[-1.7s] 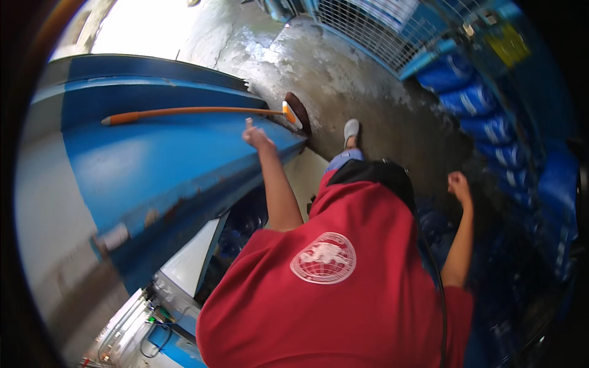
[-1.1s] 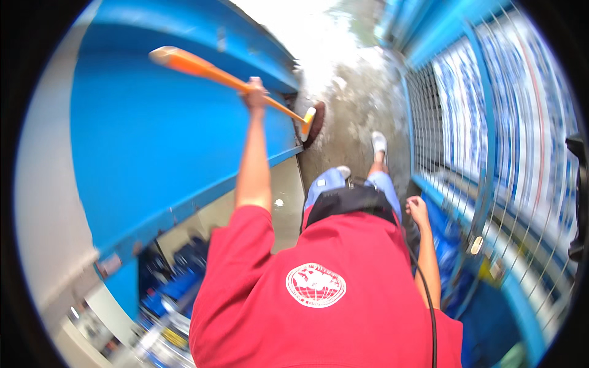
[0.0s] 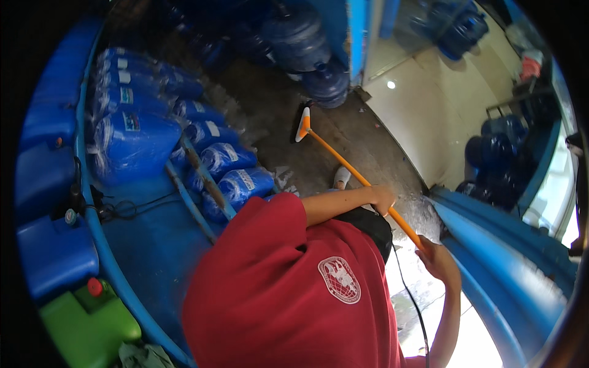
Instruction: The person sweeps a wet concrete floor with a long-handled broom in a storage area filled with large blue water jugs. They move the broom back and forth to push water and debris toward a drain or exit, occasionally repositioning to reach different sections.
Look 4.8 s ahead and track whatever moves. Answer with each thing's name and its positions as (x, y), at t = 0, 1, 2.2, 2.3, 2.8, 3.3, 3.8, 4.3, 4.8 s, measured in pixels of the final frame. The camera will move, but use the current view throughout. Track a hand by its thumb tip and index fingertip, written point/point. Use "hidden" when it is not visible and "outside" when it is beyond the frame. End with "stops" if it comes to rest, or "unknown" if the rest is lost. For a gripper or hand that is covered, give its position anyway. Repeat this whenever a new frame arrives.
orange long-handled broom: (364, 181) (243, 79) (218, 90) (224, 91) (265, 105) (238, 98) (215, 83) (237, 103) (217, 89)
left hand: (382, 212)/(382, 209) (252, 106)/(250, 105) (229, 92)/(228, 94) (236, 95)/(237, 97) (275, 120)/(279, 116) (255, 107)/(256, 111) (224, 83)/(227, 84) (259, 118)/(262, 123) (232, 93)/(231, 98)
right hand: (418, 253)/(421, 236) (252, 86)/(256, 88) (204, 88)/(213, 85) (200, 82)/(210, 84) (234, 87)/(233, 91) (196, 95)/(215, 94) (188, 72)/(196, 74) (175, 85)/(189, 91) (171, 84)/(187, 84)

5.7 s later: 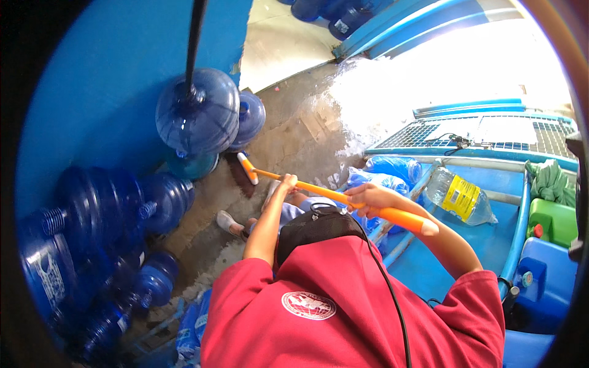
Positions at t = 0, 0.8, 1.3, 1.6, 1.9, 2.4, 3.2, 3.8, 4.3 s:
orange long-handled broom: (304, 186) (256, 221) (294, 189) (345, 169) (361, 160) (224, 240) (204, 244) (213, 258) (227, 233)
left hand: (295, 177)/(297, 183) (241, 226)/(237, 220) (292, 181)/(291, 192) (345, 164)/(340, 168) (330, 173)/(330, 150) (232, 226)/(227, 224) (215, 225)/(206, 231) (229, 242)/(229, 240) (233, 213)/(227, 216)
right hand: (346, 200)/(339, 201) (333, 220)/(320, 218) (340, 186)/(333, 189) (383, 191)/(376, 188) (426, 205)/(415, 189) (298, 234)/(281, 221) (210, 257)/(212, 250) (237, 274)/(236, 254) (241, 262)/(242, 251)

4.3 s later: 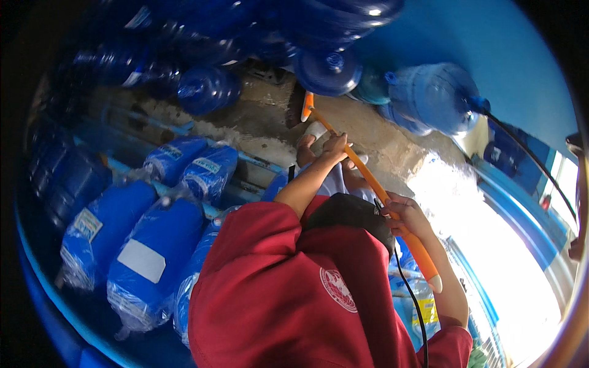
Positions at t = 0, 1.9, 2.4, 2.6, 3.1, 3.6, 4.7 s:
orange long-handled broom: (352, 156) (360, 171) (279, 136) (280, 143) (354, 160) (392, 175) (405, 201)
left hand: (350, 145)/(342, 139) (354, 159)/(348, 158) (278, 129)/(269, 125) (276, 138)/(269, 136) (352, 146)/(348, 147) (385, 172)/(385, 167) (395, 187)/(390, 187)
right hand: (388, 201)/(381, 192) (442, 208)/(421, 191) (348, 172)/(332, 159) (337, 182)/(330, 170) (396, 201)/(389, 200) (417, 253)/(413, 240) (416, 227)/(410, 227)

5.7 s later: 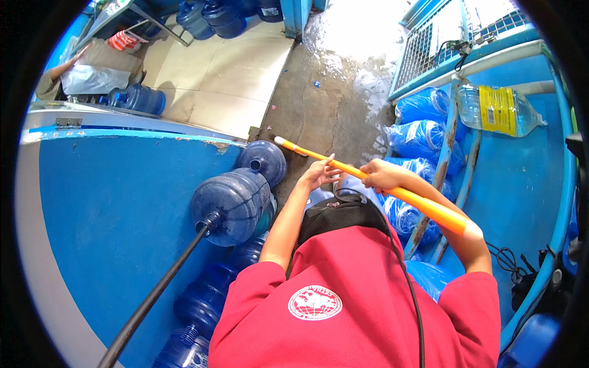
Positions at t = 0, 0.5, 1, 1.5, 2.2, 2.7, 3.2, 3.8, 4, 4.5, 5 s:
orange long-handled broom: (335, 164) (348, 131) (382, 57) (406, 40) (334, 119) (327, 111) (343, 63) (357, 48) (338, 101) (334, 129) (341, 60)
left hand: (333, 156)/(337, 163) (340, 132)/(342, 136) (373, 60)/(375, 62) (378, 60)/(382, 73) (331, 117)/(331, 124) (333, 112)/(325, 119) (310, 73)/(309, 80) (336, 68)/(337, 81) (335, 106)/(334, 113) (331, 132)/(330, 135) (341, 64)/(339, 72)
right hand: (364, 182)/(361, 182) (375, 127)/(375, 131) (398, 54)/(398, 55) (429, 78)/(428, 83) (307, 168)/(316, 167) (319, 184)/(331, 177) (325, 90)/(332, 91) (341, 101)/(343, 103) (320, 153)/(326, 156) (292, 235)/(304, 239) (324, 89)/(336, 90)

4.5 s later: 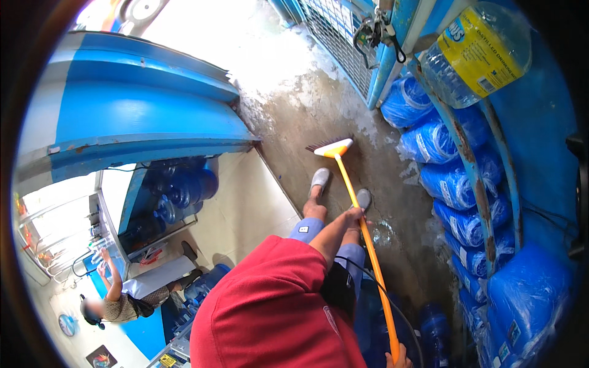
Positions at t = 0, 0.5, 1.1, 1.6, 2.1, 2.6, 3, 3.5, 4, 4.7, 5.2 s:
orange long-handled broom: (364, 225) (306, 162) (279, 127) (290, 122) (263, 107) (367, 246) (396, 279) (361, 204) (273, 111) (335, 176) (361, 260)
left hand: (363, 209)/(364, 210) (308, 153)/(316, 158) (286, 115)/(297, 121) (300, 150)/(307, 155) (266, 113)/(284, 118) (375, 231)/(373, 236) (397, 272)/(398, 274) (357, 191)/(358, 197) (261, 146)/(271, 149) (346, 176)/(341, 166) (376, 216)/(370, 222)
right hand: (388, 354)/(399, 345) (327, 237)/(335, 223) (310, 238)/(319, 222) (319, 202)/(328, 189) (313, 201)/(321, 190) outside outside (393, 311)/(402, 303) (299, 158)/(305, 160) (394, 257)/(384, 231) (411, 329)/(398, 314)

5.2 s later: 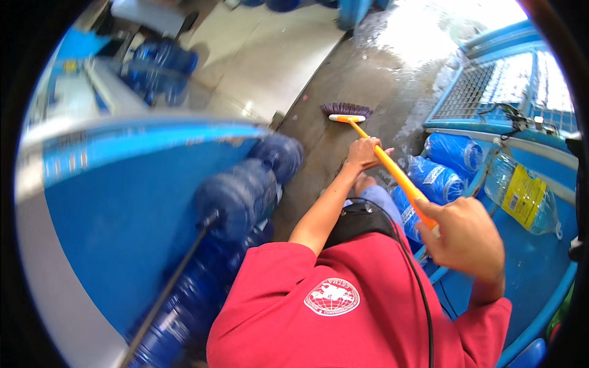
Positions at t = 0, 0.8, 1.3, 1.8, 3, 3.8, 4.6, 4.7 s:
orange long-handled broom: (379, 153) (310, 236) (320, 209) (298, 264) (287, 275) (299, 267) (292, 266) (290, 271)
left hand: (392, 153)/(377, 151) (335, 204)/(336, 202) (341, 183)/(340, 183) (308, 245)/(307, 245) (300, 254)/(298, 250) (312, 247)/(312, 246) (309, 245)/(309, 243) (306, 251)/(305, 250)
right hand: (424, 230)/(421, 207) (343, 296)/(324, 280) (378, 236)/(364, 218) (318, 270)/(317, 262) (290, 297)/(288, 288) (310, 280)/(304, 271) (301, 275)/(296, 265) (298, 282)/(294, 274)

